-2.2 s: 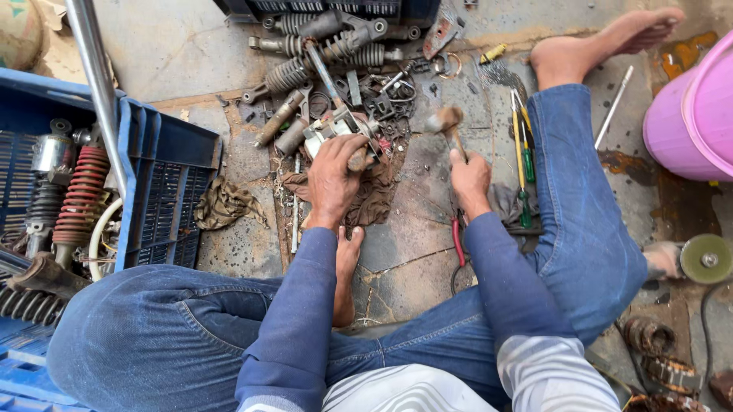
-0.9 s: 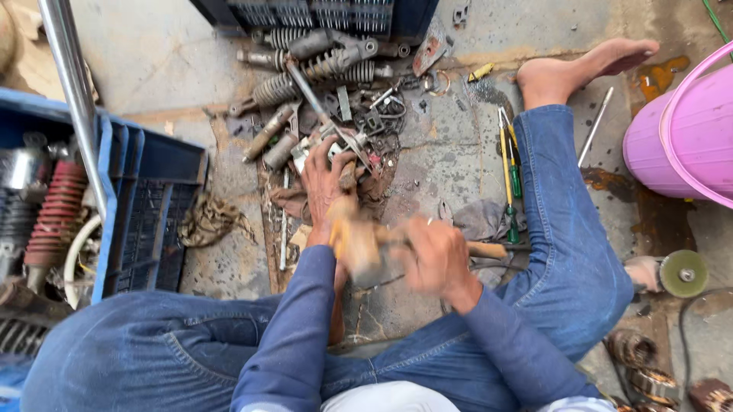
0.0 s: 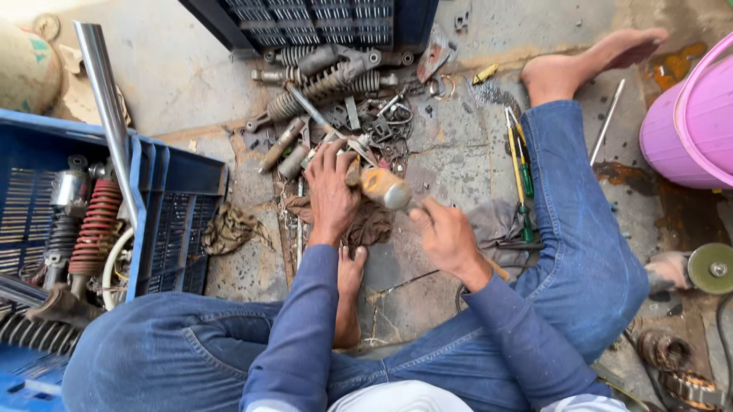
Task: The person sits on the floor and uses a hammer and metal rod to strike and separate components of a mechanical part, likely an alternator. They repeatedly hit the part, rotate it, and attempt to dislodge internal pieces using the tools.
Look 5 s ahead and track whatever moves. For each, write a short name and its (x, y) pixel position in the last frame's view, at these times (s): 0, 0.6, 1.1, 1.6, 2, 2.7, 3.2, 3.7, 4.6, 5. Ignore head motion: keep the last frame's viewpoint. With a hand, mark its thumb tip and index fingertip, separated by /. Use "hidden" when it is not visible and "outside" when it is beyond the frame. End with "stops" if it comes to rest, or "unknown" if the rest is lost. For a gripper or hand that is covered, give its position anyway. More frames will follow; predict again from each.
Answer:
rusty sledge hammer: (412, 209) (424, 193) (393, 210) (392, 213) (394, 229) (465, 155) (401, 154) (419, 150) (467, 138) (411, 179)
grey electric motor: (338, 160) (338, 157) (337, 156) (343, 160) (347, 174) (350, 156) (342, 153) (345, 158) stops
short rusty chisel: (353, 173) (352, 173) hidden hidden hidden (354, 158) stops
left hand: (353, 178)/(353, 151) (364, 164)/(355, 148) (364, 162)/(355, 143) (366, 160)/(353, 146) (365, 158)/(352, 142) (372, 176)/(323, 139) (362, 181)/(324, 141) (363, 184)/(310, 145) (362, 186)/(311, 145) (361, 186)/(317, 146)
right hand: (413, 211)/(420, 212) (424, 197)/(435, 207) (387, 224)/(402, 222) (381, 218)/(396, 216) (383, 222)/(399, 220) (446, 168)/(448, 161) (410, 177)/(418, 161) (410, 168)/(419, 145) (444, 150)/(455, 143) (406, 200)/(415, 187)

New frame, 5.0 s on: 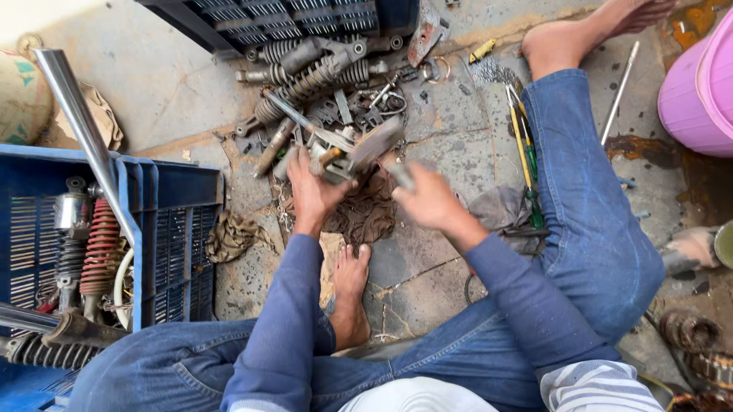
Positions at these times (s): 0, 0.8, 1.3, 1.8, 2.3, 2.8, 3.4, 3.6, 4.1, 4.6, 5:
rusty sledge hammer: (397, 169) (468, 180) stops
grey electric motor: (333, 158) (334, 158) (333, 155) (335, 152) (333, 160) (333, 162) (333, 166) (325, 166) (315, 174) (388, 258) (348, 225)
short rusty chisel: (325, 160) (325, 160) (320, 162) (335, 156) (357, 147) (425, 174) (437, 173) (437, 170) (438, 182) (415, 175) (392, 169)
long steel rod chisel: (289, 110) (289, 110) (289, 110) (289, 110) (289, 110) (289, 110) (289, 110) (290, 115) (311, 110) (412, 195) (416, 229)
left hand: (353, 180)/(303, 146) (347, 188)/(301, 151) (333, 178)/(300, 148) (324, 166)/(302, 146) (352, 183)/(295, 152) (352, 189)/(295, 156) (343, 192)/(294, 159) (337, 193)/(285, 160) (316, 202)/(286, 164) (357, 282)/(359, 233) (304, 238)/(332, 215)
right hand: (399, 189)/(406, 175) (458, 180)/(471, 185) (293, 206)/(289, 171) (310, 180)/(304, 156) (383, 163)/(381, 149) (443, 177)/(448, 173) (447, 174)/(451, 169) (446, 171)/(451, 166) (453, 171)/(460, 157) (397, 201)/(399, 178) (407, 236)/(408, 229)

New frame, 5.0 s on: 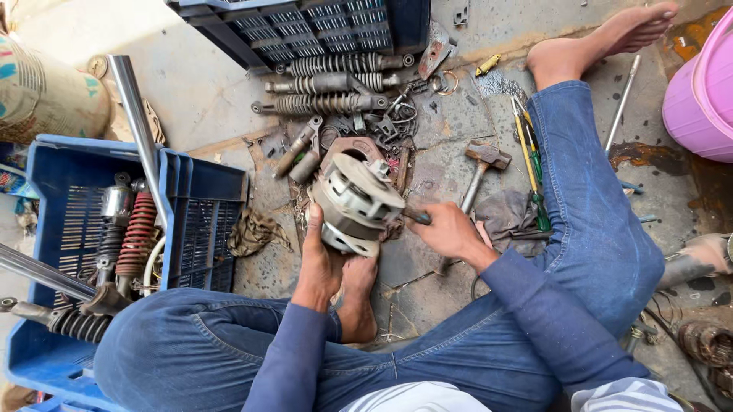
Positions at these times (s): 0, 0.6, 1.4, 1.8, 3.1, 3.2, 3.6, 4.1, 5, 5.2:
grey electric motor: (355, 205) (342, 200) (335, 202) (330, 198) (358, 158) (359, 159) (360, 159) (356, 158) stops
short rusty chisel: (403, 167) (403, 167) (403, 167) (403, 167) (403, 167) (403, 167) (403, 167) (398, 164) (389, 159) (386, 159)
long steel rod chisel: (419, 216) (407, 212) (396, 210) (396, 204) (409, 181) (409, 183) (413, 189) stops
left hand: (313, 210)/(341, 197) (324, 214)/(333, 195) (309, 207)/(314, 191) (315, 205)/(314, 195) (359, 171)/(336, 176) (359, 172)/(337, 178) (363, 171)/(338, 179) stops
right hand: (411, 223)/(413, 217) (398, 216)/(415, 224) (393, 222)/(407, 224) (395, 219)/(407, 217) (405, 185)/(415, 188) (405, 188)/(415, 190) (413, 155)/(418, 154) (398, 152)/(411, 145) (396, 166)/(398, 157) (392, 170)/(394, 162)

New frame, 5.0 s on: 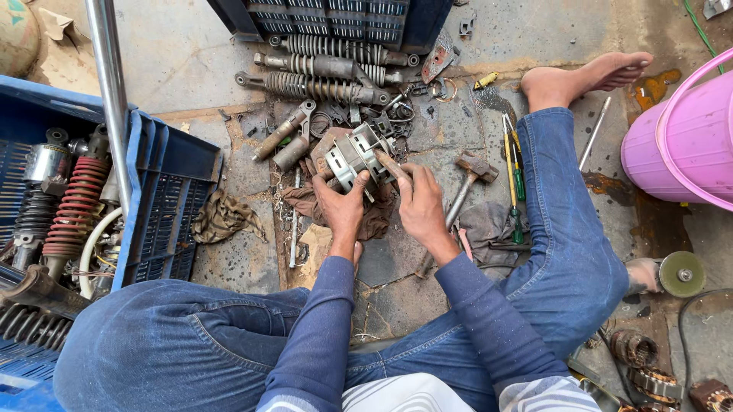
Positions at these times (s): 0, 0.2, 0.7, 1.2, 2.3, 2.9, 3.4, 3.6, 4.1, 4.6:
rusty sledge hammer: (463, 195) (463, 195) (463, 195) (463, 195) (462, 157) (440, 200) (469, 248) (426, 199) (422, 181) (429, 191)
short rusty chisel: (392, 166) (386, 165) (382, 168) (384, 173) (382, 161) (381, 157) (382, 154) (383, 149) hidden hidden
left hand: (366, 171)/(331, 174) (364, 171)/(329, 175) (367, 175)/(327, 168) (385, 186)/(384, 161) (391, 162)/(372, 122) (393, 160)/(375, 120) (385, 162)/(371, 119) (387, 159)/(369, 116) (394, 152)/(373, 129) (381, 143)/(362, 113)
right hand: (404, 176)/(405, 167) (397, 179)/(398, 170) (378, 186)/(385, 163) (383, 195)/(394, 172) (442, 186)/(459, 177) (422, 216)/(434, 195) (436, 227)/(438, 201) (434, 207)/(434, 193) (427, 196)/(425, 183) (428, 199)/(429, 187)

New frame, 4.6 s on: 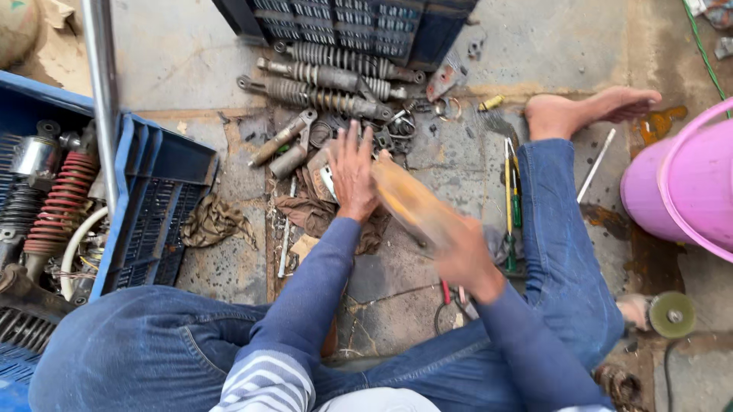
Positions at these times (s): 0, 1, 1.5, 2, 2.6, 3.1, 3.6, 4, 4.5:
rusty sledge hammer: (429, 220) (387, 211) (483, 183) (488, 152) (528, 158) (485, 183) (474, 217) stops
grey electric motor: (346, 174) (361, 172) (373, 163) stops
long steel rod chisel: (411, 220) (411, 220) (411, 220) (411, 220) (411, 220) (411, 220) (411, 220) (406, 223) (410, 244)
left hand: (384, 159)/(367, 128) (388, 151)/(369, 129) (396, 191)/(350, 139) (384, 204)/(349, 148) (383, 196)/(348, 148) (381, 196)/(351, 146) (380, 204)/(345, 150) (376, 198)/(354, 149) (370, 194)/(348, 150)
right hand: (428, 226)/(429, 213) (392, 224)/(406, 224) (474, 186)/(465, 198) (458, 159)/(465, 161) (498, 153)/(503, 150) (461, 188)/(466, 188) (460, 216)/(479, 218) (399, 241)/(409, 230) (404, 258)/(406, 247)

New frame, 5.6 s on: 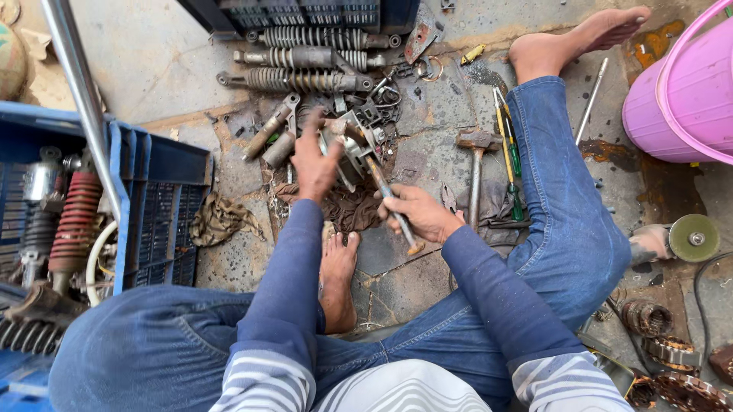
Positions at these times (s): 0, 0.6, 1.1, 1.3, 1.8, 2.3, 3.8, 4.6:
short rusty chisel: (341, 127) (343, 119) (336, 115) (341, 118) (345, 116) (343, 122) (327, 122) hidden
long steel rod chisel: (392, 203) (375, 197) (402, 181) (400, 196) (421, 211) (407, 197) (406, 190) (407, 199)
left hand: (345, 149)/(319, 117) (324, 133)/(317, 121) (316, 136)/(310, 127) (319, 135)/(316, 124) (320, 133)/(319, 123) (323, 129)/(313, 120) (303, 137)/(302, 132) (312, 134)/(310, 133)
right hand: (387, 197)/(379, 197) (369, 186)/(365, 190) (398, 198)/(392, 199) (400, 203)/(389, 207) (401, 220)/(398, 218) (386, 197)/(384, 203) stops

